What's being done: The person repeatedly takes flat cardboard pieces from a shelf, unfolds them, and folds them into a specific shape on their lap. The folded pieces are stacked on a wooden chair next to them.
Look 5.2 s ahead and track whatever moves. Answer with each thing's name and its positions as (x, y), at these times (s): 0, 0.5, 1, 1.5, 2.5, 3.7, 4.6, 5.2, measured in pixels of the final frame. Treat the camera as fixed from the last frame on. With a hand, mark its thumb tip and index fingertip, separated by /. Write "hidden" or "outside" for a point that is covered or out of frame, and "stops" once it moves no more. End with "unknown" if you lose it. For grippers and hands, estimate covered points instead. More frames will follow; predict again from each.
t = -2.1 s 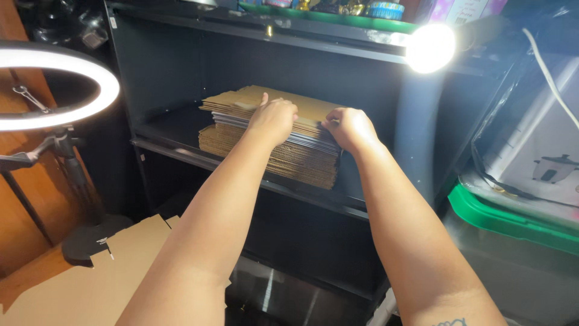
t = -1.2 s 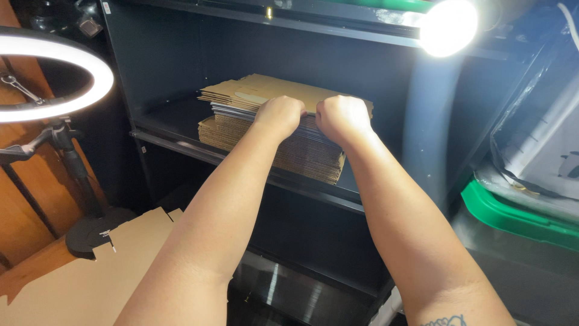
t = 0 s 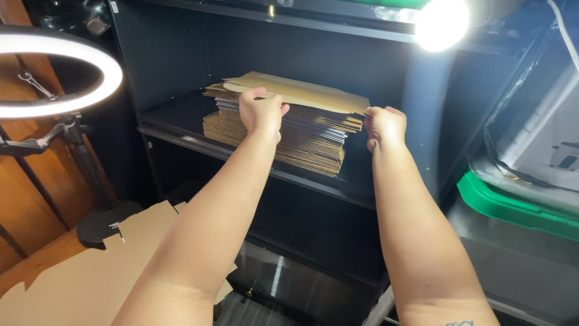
brown die-cut cardboard box blank: (300, 91) (291, 97) (197, 134) (110, 227) (95, 293) (119, 288) stops
left hand: (282, 102)/(263, 97) (248, 100)/(210, 93) (145, 140)/(119, 110) (67, 249)/(11, 228) (68, 295)/(25, 282) outside/(4, 317) outside outside
right hand: (367, 110)/(388, 111) (353, 111)/(364, 103) (292, 162)/(300, 125) (230, 252)/(243, 203) (192, 284)/(191, 275) (213, 287)/(227, 273) (216, 291)/(228, 282) (222, 292)/(237, 280)

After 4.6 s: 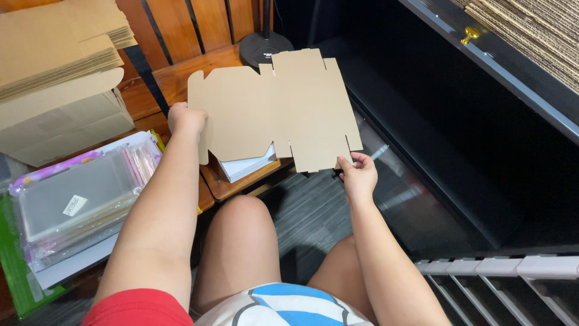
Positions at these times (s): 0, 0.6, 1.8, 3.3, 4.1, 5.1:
left hand: (206, 118)/(191, 106) (206, 119)/(197, 109) (239, 49)/(231, 36) outside outside outside
right hand: (341, 157)/(353, 156) (343, 161)/(358, 158) (439, 107)/(456, 98) outside outside outside

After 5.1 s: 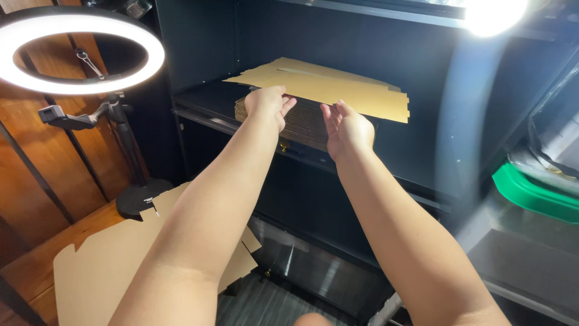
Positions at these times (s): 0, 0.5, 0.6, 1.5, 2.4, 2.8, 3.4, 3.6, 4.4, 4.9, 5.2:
brown die-cut cardboard box blank: (321, 86) (294, 103) (279, 113) (175, 207) (172, 260) (151, 253) (138, 240) (148, 238) (158, 248) stops
left hand: (281, 83)/(277, 93) (253, 106)/(250, 108) (244, 124)/(242, 126) (175, 259)/(166, 250) (110, 263)/(122, 254) (123, 258)/(128, 249) (125, 249)/(127, 242) (97, 251)/(100, 241) (65, 288)/(63, 278) (76, 307)/(62, 300) (80, 309)/(58, 301)
right hand: (342, 101)/(342, 109) (323, 125)/(325, 130) (319, 140)/(320, 143) (220, 227)/(227, 228) (213, 217)/(217, 214) (160, 237)/(176, 229) (160, 254)/(165, 244) (196, 211)/(190, 208) (245, 221)/(246, 212) (244, 234)/(246, 225) (244, 233)/(246, 225)

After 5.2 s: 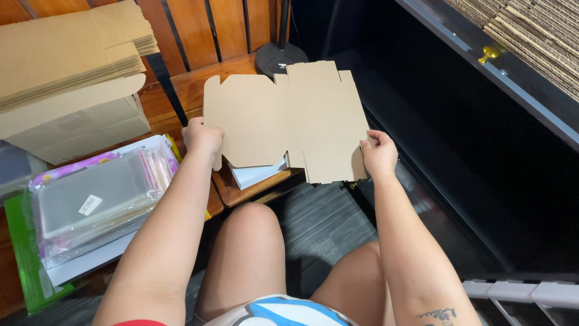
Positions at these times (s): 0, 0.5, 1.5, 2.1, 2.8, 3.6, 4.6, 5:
left hand: (219, 138)/(206, 124) (219, 138)/(203, 124) (243, 128)/(236, 113) (278, 144)/(275, 138) (274, 145)/(271, 135) (275, 145)/(270, 136) (334, 81)/(324, 81) outside
right hand: (363, 141)/(369, 134) (361, 143)/(371, 135) (345, 139)/(349, 128) (311, 145)/(309, 140) (311, 146)/(307, 141) (316, 152)/(308, 139) (440, 94)/(426, 88) outside

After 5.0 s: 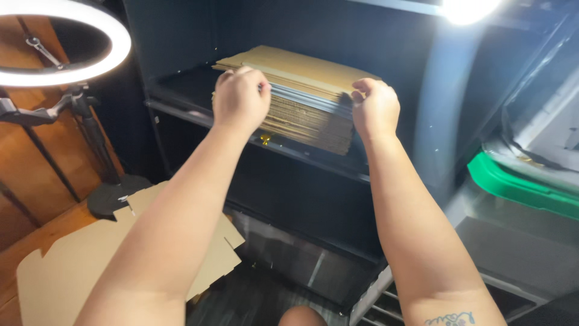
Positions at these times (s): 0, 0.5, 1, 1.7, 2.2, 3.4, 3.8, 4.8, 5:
brown die-cut cardboard box blank: (300, 68) (301, 65) (304, 64) (309, 70) (306, 79) (179, 168) (158, 222) (142, 233) (138, 223)
left hand: (265, 86)/(263, 89) (303, 92)/(309, 82) (296, 81)/(304, 77) (287, 79)/(272, 75) (289, 85)/(259, 89) (122, 183)/(115, 164) (118, 238)/(108, 222) (96, 253)/(88, 240) (61, 257)/(54, 247)
right hand: (355, 94)/(355, 86) (349, 95)/(346, 84) (362, 76)/(356, 73) (372, 86)/(406, 83) (349, 100)/(391, 97) (279, 170)/(286, 151) (238, 229)/(240, 208) (184, 209)/(176, 203) (213, 189)/(213, 180)

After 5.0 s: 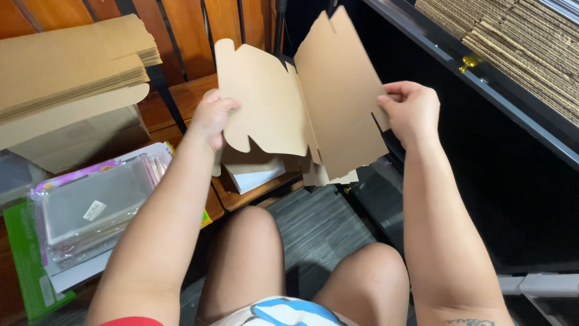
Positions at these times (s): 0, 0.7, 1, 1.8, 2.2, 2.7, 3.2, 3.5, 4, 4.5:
brown die-cut cardboard box blank: (303, 101) (294, 120) (287, 123) (285, 126) (284, 126) (284, 127) (295, 119) stops
left hand: (239, 103)/(236, 92) (224, 121)/(218, 110) (220, 132)/(210, 118) (215, 142)/(207, 130) (215, 142)/(209, 131) (217, 132)/(209, 113) (273, 148)/(270, 140) (274, 148)/(272, 142) (273, 148)/(272, 143) (271, 142)/(272, 145)
right hand: (382, 99)/(386, 89) (365, 136)/(368, 130) (355, 144)/(364, 139) (351, 147)/(361, 142) (350, 146)/(361, 142) (347, 145)/(359, 133) (308, 149)/(309, 148) (303, 147)/(308, 148) (302, 147)/(309, 148) (304, 153)/(311, 147)

